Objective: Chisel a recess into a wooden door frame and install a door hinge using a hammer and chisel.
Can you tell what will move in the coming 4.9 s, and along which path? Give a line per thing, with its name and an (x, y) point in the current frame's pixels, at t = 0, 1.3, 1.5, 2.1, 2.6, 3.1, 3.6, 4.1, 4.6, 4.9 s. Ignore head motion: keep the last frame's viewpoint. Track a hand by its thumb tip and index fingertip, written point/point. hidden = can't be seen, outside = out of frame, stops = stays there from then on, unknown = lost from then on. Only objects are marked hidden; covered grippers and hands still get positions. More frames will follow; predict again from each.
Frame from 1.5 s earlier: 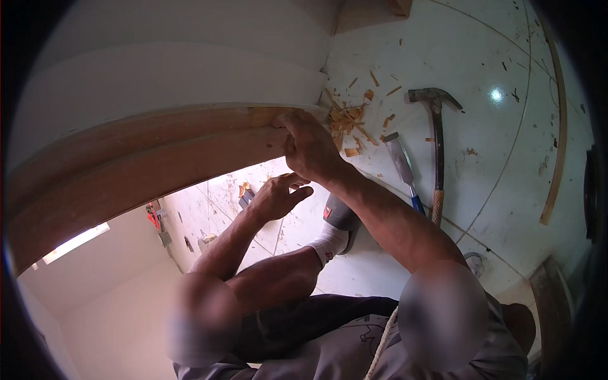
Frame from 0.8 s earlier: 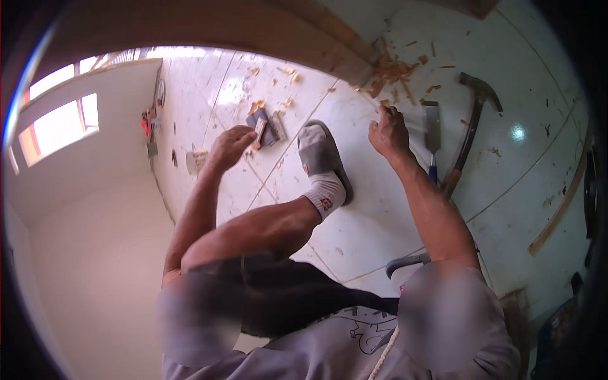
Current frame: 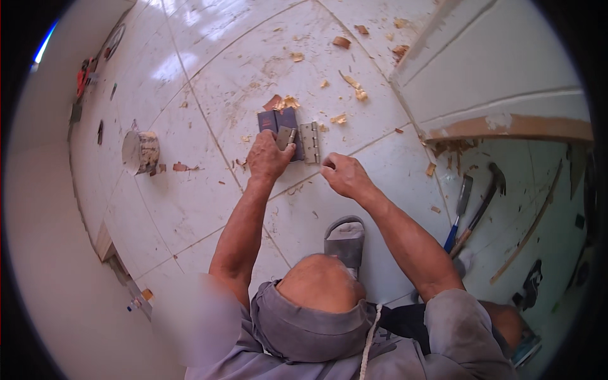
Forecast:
metal butt hinge: (286, 138) (512, 189) (504, 182) (499, 121) (490, 111) (490, 112) (491, 106) (494, 106) (496, 107) (501, 109)
left hand: (291, 147)/(275, 139) (501, 199)/(480, 171) (488, 183)/(476, 169) (471, 138)/(455, 133) (467, 120)/(455, 123) (463, 118)/(459, 126) (458, 117)/(454, 124) (459, 119)/(456, 126) (465, 119)/(460, 119) (473, 118)/(466, 114)
right hand: (324, 171)/(327, 165) (488, 210)/(484, 193) (480, 191)/(475, 180) (489, 120)/(487, 111) (488, 116)/(490, 102) (487, 117)/(490, 103) (486, 116)/(489, 101) (494, 115)/(495, 104) stops

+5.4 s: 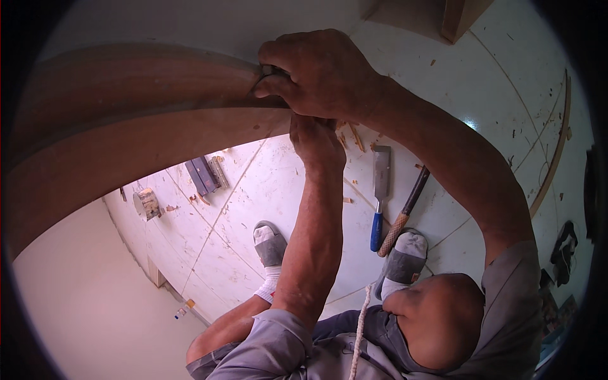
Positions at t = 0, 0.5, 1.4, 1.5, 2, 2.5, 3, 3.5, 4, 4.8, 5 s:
metal butt hinge: (266, 72) (266, 71) (270, 66) (267, 66) (269, 68) (270, 69) (280, 70) (268, 81) (275, 84) (269, 83) (265, 83)
left hand: (295, 99)/(306, 84) (305, 92)/(318, 77) (297, 92)/(319, 89) (300, 92)/(313, 90) (302, 97)/(302, 90) (300, 92)/(314, 83) (298, 91)/(306, 83) (315, 98)/(310, 92) (289, 92)/(298, 87) (293, 95)/(302, 96) (298, 97)/(299, 95)
right hand: (261, 92)/(277, 67) (253, 95)/(269, 68) (260, 89)/(282, 58) (259, 91)/(281, 61) (260, 86)/(277, 63) (266, 88)/(281, 64) (278, 83)/(297, 60) (278, 89)/(296, 74) (310, 92)/(309, 72) (289, 91)/(301, 77) (286, 91)/(296, 77)

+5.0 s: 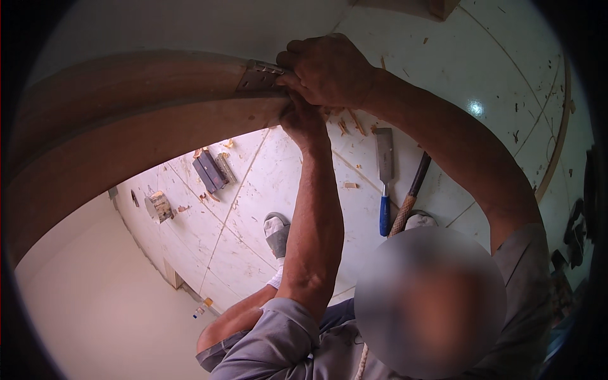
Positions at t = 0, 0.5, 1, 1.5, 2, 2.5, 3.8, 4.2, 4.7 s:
metal butt hinge: (261, 77) (290, 59) (329, 193) (255, 162) (253, 169) stops
blue-handled chisel: (385, 182) (385, 182) (385, 182) (385, 182) (385, 176) (412, 84) (307, 213) (234, 218) (254, 282)
claw hammer: (418, 178) (418, 178) (418, 178) (418, 178) (418, 178) (418, 178) (418, 178) (420, 155) (458, 202)
left hand: (296, 87)/(298, 86) (316, 106)/(327, 107) (327, 171)/(313, 158) (269, 157)/(249, 143) (298, 151)/(278, 134) (341, 174)/(317, 131) (333, 185)/(349, 155) (204, 173)/(250, 154) (310, 247)/(314, 226)
right hand: (281, 81)/(290, 67) (296, 70)/(305, 58) (335, 215)/(337, 200) (385, 189)/(382, 186) (380, 201)/(379, 198) (394, 122)/(396, 104) (400, 154)/(416, 147) (416, 150)/(426, 148) (447, 206)/(453, 196)

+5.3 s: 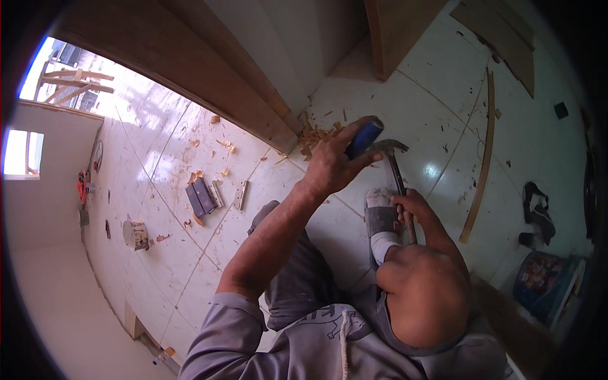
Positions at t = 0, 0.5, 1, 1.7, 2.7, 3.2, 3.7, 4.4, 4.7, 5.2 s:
blue-handled chisel: (357, 144) (271, 68) (261, 60) (330, 122) (327, 100) (325, 86) (262, 72) (261, 74) (263, 72) (248, 76)
claw hammer: (399, 184) (398, 184) (399, 189) (398, 186) (468, 181) (440, 152) (379, 84) (402, 107) (417, 112) (410, 116)
left hand: (381, 153)/(361, 120) (302, 45)/(302, 45) (299, 27)/(290, 29) (365, 125)/(352, 119) (354, 95)/(338, 99) (342, 78)/(328, 78) (287, 52)/(287, 55) (293, 64)/(288, 45) (296, 64)/(289, 42) (282, 63)/(281, 57)
right hand: (393, 198)/(397, 203) (390, 190)/(392, 192) (388, 189)/(390, 193) (390, 191)/(392, 194) (434, 201)/(439, 186) (415, 167)/(422, 174) (371, 115)/(393, 106) (369, 126)/(387, 118) (377, 126)/(393, 116) (373, 127)/(391, 123)

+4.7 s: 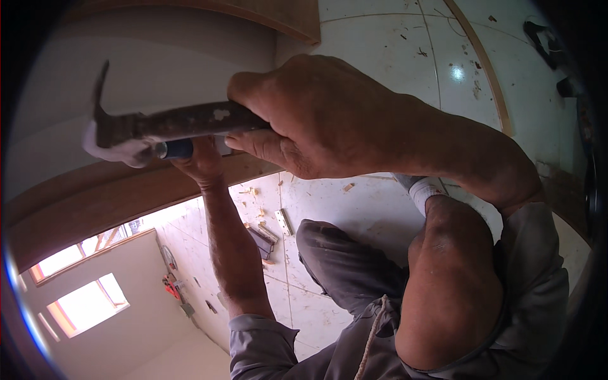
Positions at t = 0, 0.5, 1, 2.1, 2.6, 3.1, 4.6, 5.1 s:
blue-handled chisel: (195, 147) (192, 155) (190, 160) (193, 168) (186, 168) hidden (201, 161) (195, 159)
claw hammer: (233, 116) (230, 129) (228, 131) (190, 150) (189, 150) (203, 158) (246, 130) (228, 131)
left hand: (202, 126)/(185, 116) (199, 130)/(196, 125) (196, 128)/(192, 133) (208, 147)/(186, 147) (205, 146)/(185, 142) (217, 140)/(212, 140) (216, 133)/(199, 128) (201, 132)/(188, 129)
right hand: (242, 147)/(262, 114) (241, 151)/(263, 123) (242, 148)/(262, 129) (222, 161)/(234, 132) (233, 161)/(238, 153) (233, 169)/(247, 149) (268, 151)/(283, 127) (248, 146)/(269, 118)

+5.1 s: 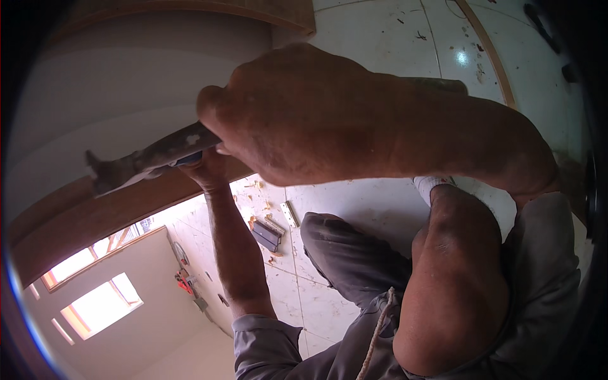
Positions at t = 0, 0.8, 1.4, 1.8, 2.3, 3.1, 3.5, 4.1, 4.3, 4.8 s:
claw hammer: (211, 133) (190, 138) (207, 136) (207, 115) (215, 131) (240, 132) (200, 150) (253, 141) (262, 137) (265, 151)
left hand: (198, 131)/(185, 128) (195, 135)/(183, 130) (208, 135)/(191, 130) (199, 129)/(208, 134) (205, 132)/(200, 128) (213, 132)/(203, 128) (199, 138)/(191, 136) (204, 144)/(204, 132) (226, 130)/(222, 130) (224, 121)/(228, 135)
right hand: (232, 146)/(252, 115) (224, 155)/(230, 148) (233, 146)/(240, 133) (231, 142)/(240, 120) (239, 148)/(247, 128) (254, 159)/(280, 134) (222, 171)/(237, 134) (267, 154)/(285, 127) (267, 153)/(282, 126) (269, 165)/(293, 136)

